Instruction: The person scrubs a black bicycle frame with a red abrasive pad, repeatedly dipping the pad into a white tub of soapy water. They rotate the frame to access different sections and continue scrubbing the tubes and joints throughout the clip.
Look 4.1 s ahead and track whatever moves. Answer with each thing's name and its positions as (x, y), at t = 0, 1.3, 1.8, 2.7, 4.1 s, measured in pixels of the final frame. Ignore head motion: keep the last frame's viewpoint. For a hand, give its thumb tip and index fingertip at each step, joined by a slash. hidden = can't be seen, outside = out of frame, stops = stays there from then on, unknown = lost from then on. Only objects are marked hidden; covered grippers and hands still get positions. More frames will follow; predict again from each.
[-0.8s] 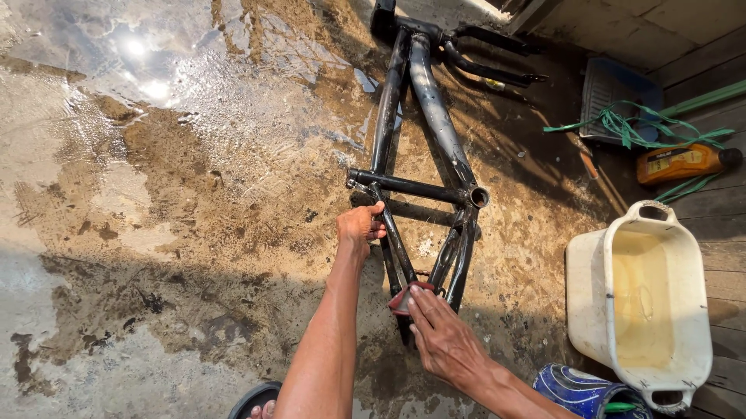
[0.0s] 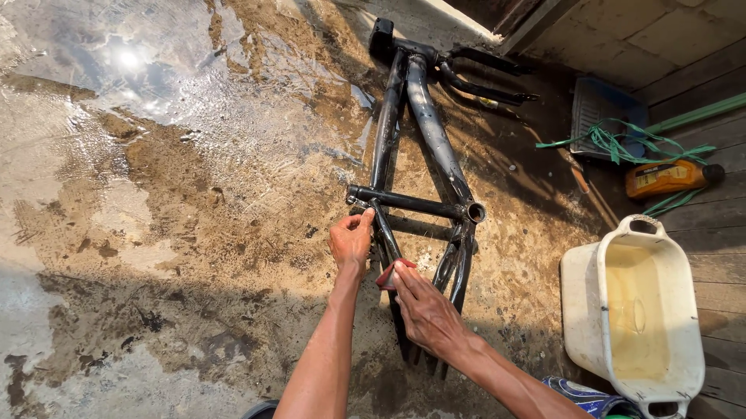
red abrasive pad: (392, 275) (397, 296) (444, 314) (448, 277) (445, 274)
left hand: (370, 209)/(370, 219) (375, 217)/(376, 228) (375, 221)/(371, 238) (363, 222)/(358, 235) (367, 216)/(344, 222)
right hand: (402, 300)/(396, 273) (409, 323)/(396, 298) (447, 349)/(441, 326) (451, 299)/(439, 288) (605, 316)/(602, 314)

